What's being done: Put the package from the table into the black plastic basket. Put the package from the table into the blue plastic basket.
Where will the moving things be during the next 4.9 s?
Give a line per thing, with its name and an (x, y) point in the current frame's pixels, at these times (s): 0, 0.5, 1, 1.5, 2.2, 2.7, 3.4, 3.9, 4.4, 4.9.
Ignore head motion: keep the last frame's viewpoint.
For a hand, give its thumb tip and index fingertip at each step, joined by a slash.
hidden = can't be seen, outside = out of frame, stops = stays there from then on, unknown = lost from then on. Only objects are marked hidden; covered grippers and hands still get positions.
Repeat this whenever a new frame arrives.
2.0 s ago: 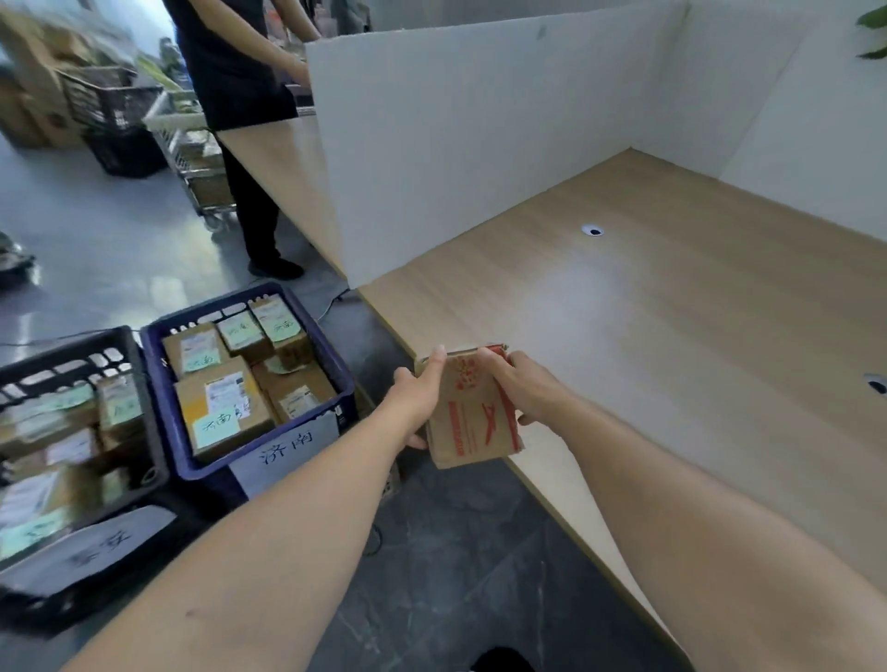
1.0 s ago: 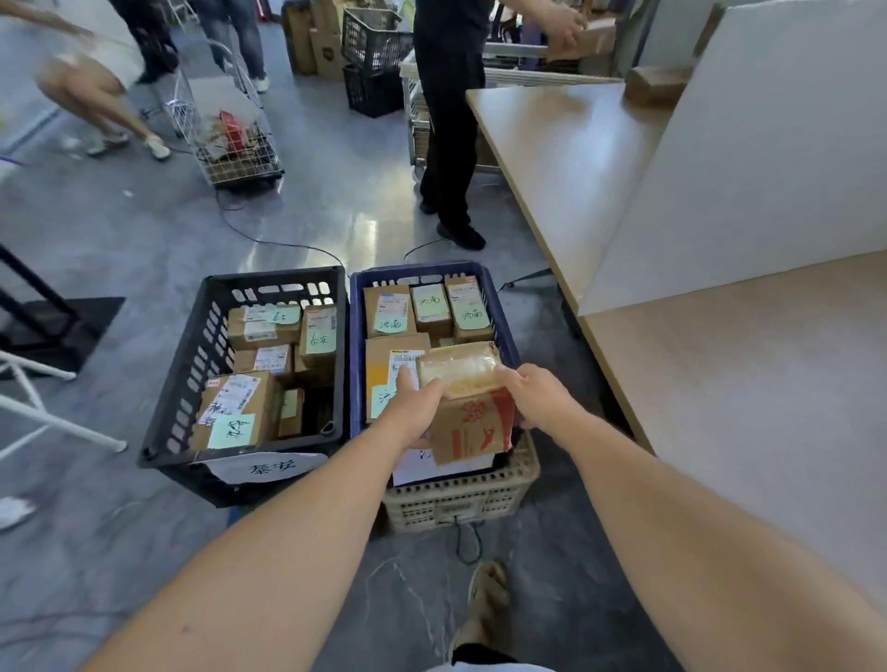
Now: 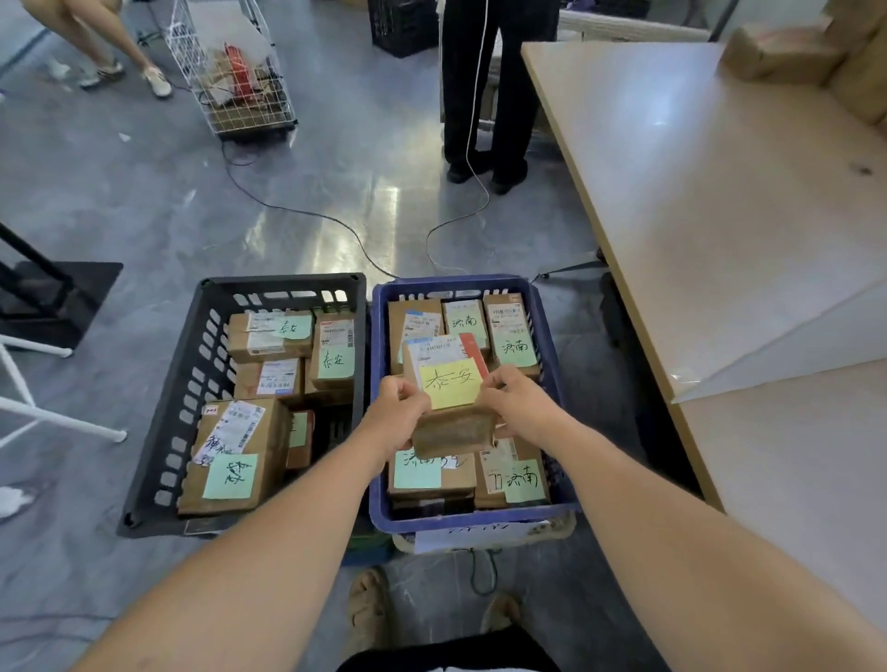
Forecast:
small red-printed cardboard box with yellow note: (448, 391) (383, 378) (288, 403) (318, 419) (330, 424) stops
left hand: (427, 404)/(420, 395) (360, 412)/(344, 387) (271, 438)/(269, 410) (299, 444)/(298, 423) (308, 464)/(313, 429) (298, 450)/(290, 416) (404, 561)/(387, 488) outside outside outside
right hand: (473, 397)/(477, 389) (412, 409)/(401, 387) (318, 413)/(308, 392) (331, 445)/(330, 424) (338, 464)/(339, 432) (315, 440)/(315, 420) (432, 539)/(441, 488) outside outside outside

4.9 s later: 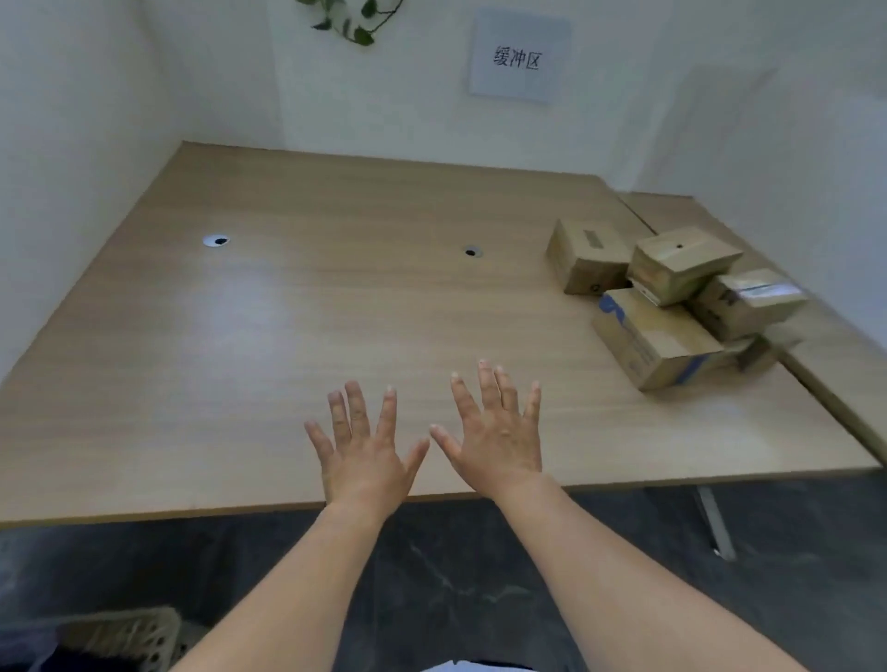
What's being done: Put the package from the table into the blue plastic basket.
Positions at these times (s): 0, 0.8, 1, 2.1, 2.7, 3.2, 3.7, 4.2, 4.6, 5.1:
narrow cardboard box with printed tape and green note: (748, 302) (748, 302) (748, 302) (737, 307) (597, 335) (424, 410) (281, 490) (159, 529) (17, 652) outside
left hand: (424, 433)/(382, 384) (648, 364)/(620, 320) (717, 342)/(684, 301) (741, 282)/(712, 282) (576, 338)/(581, 314) (395, 437)/(372, 402) (223, 507)/(200, 521) (20, 584)/(52, 609) outside outside
right hand: (432, 422)/(456, 366) (665, 359)/(682, 328) (738, 339)/(754, 317) (791, 295)/(784, 308) (635, 327)/(637, 325) (468, 393)/(465, 375) (297, 451)/(316, 432) (168, 444)/(201, 454) (51, 553)/(66, 549) outside

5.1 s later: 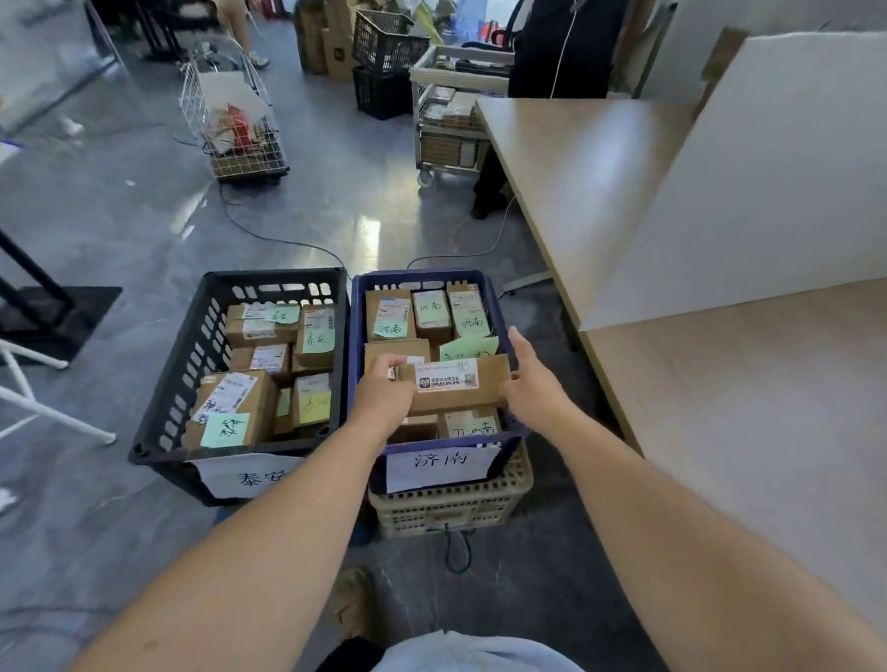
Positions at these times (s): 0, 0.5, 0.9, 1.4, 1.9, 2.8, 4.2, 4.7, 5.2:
narrow cardboard box with printed tape and green note: (452, 384) (334, 331) (328, 337) (358, 372) (409, 354) (467, 363) (405, 289) (387, 285) (388, 288)
left hand: (407, 386)/(410, 359) (311, 317)/(291, 328) (315, 354)/(273, 320) (350, 375)/(327, 337) (384, 357)/(376, 333) (445, 355)/(438, 335) (390, 312)/(381, 295) (376, 308)/(368, 294) (395, 315)/(391, 287)
right hand: (499, 379)/(515, 322) (369, 323)/(372, 331) (356, 356)/(374, 296) (382, 388)/(390, 373) (439, 362)/(445, 347) (493, 376)/(505, 365) (426, 299)/(433, 281) (408, 302)/(408, 282) (422, 315)/(426, 304)

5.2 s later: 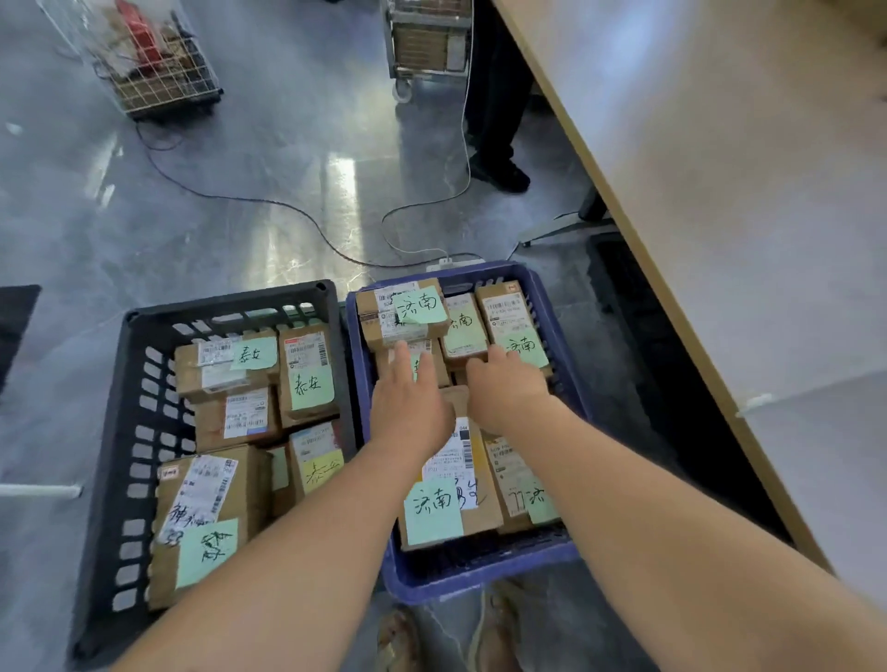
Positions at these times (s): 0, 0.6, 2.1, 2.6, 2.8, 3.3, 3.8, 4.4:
left hand: (436, 397)/(420, 344) (650, 575)/(617, 460) unknown
right hand: (478, 392)/(476, 364) (671, 566)/(731, 477) unknown

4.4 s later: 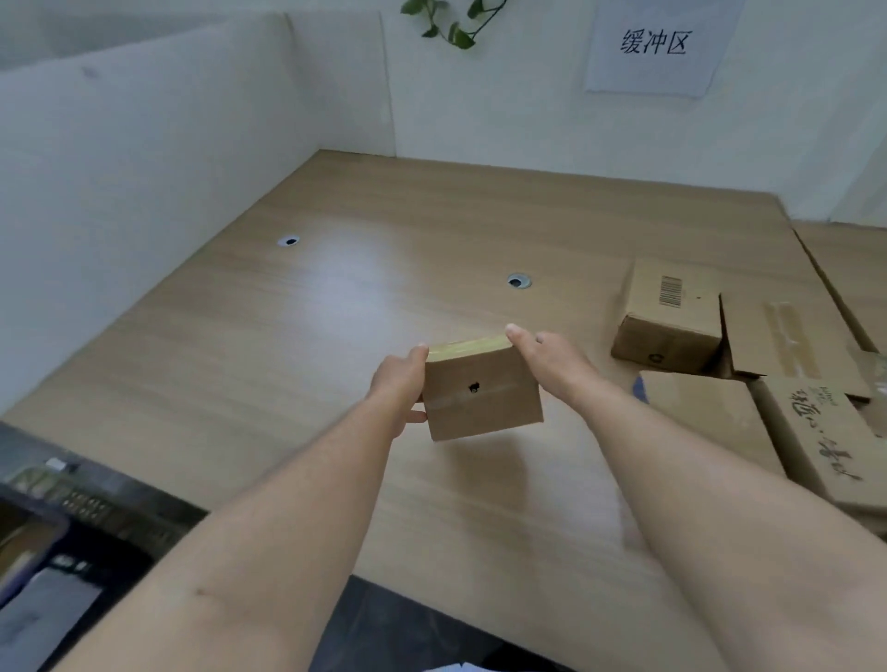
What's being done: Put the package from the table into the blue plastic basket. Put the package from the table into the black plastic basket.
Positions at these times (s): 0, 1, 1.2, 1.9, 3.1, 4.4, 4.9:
yellow-taped cardboard box with small hole and green note: (480, 388) (92, 525) (5, 572) outside outside outside outside
left hand: (422, 347)/(427, 364) (27, 588)/outside outside outside outside outside outside
right hand: (511, 322)/(536, 359) (142, 497)/(133, 434) (54, 537)/(34, 497) outside outside outside outside

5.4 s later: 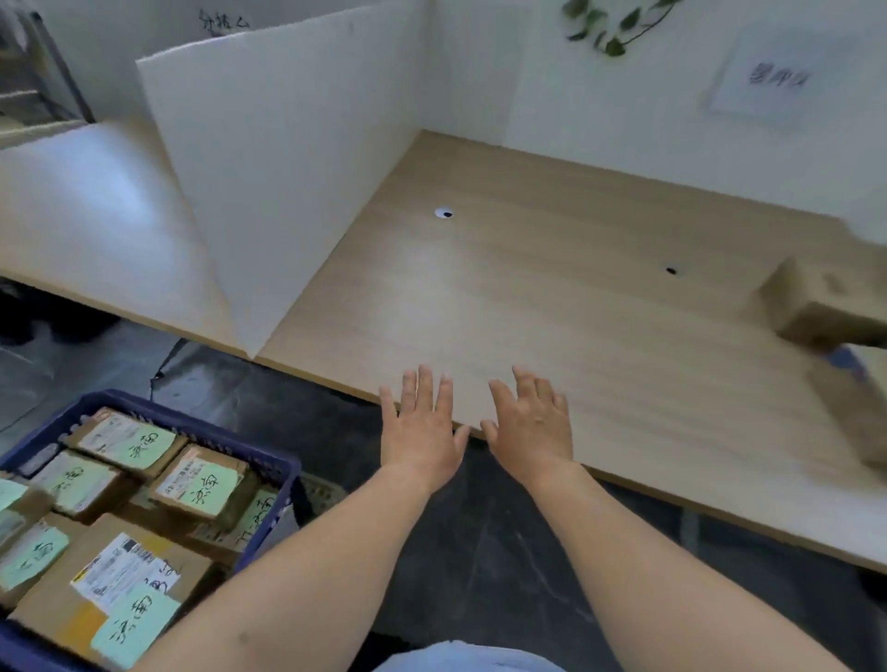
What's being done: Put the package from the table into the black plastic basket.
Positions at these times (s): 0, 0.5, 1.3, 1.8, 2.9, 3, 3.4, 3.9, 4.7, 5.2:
larger cardboard box with blue tape and green note: (852, 399) (852, 399) (852, 399) (861, 417) (808, 411) (794, 407) (703, 384) (581, 397) (333, 477) (196, 483)
left hand: (466, 418)/(442, 365) (700, 461)/(682, 403) outside/(873, 382) outside/(840, 370) outside/(821, 373) outside/(796, 370) (754, 363)/(691, 359) (602, 401)/(570, 368) (333, 565)/(291, 551) (187, 570)/(107, 537)
right hand: (484, 415)/(493, 374) (714, 463)/(734, 420) outside outside outside outside/(875, 371) (811, 352)/(812, 374) (667, 375)/(643, 332) (399, 502)/(400, 485) (254, 491)/(247, 473)

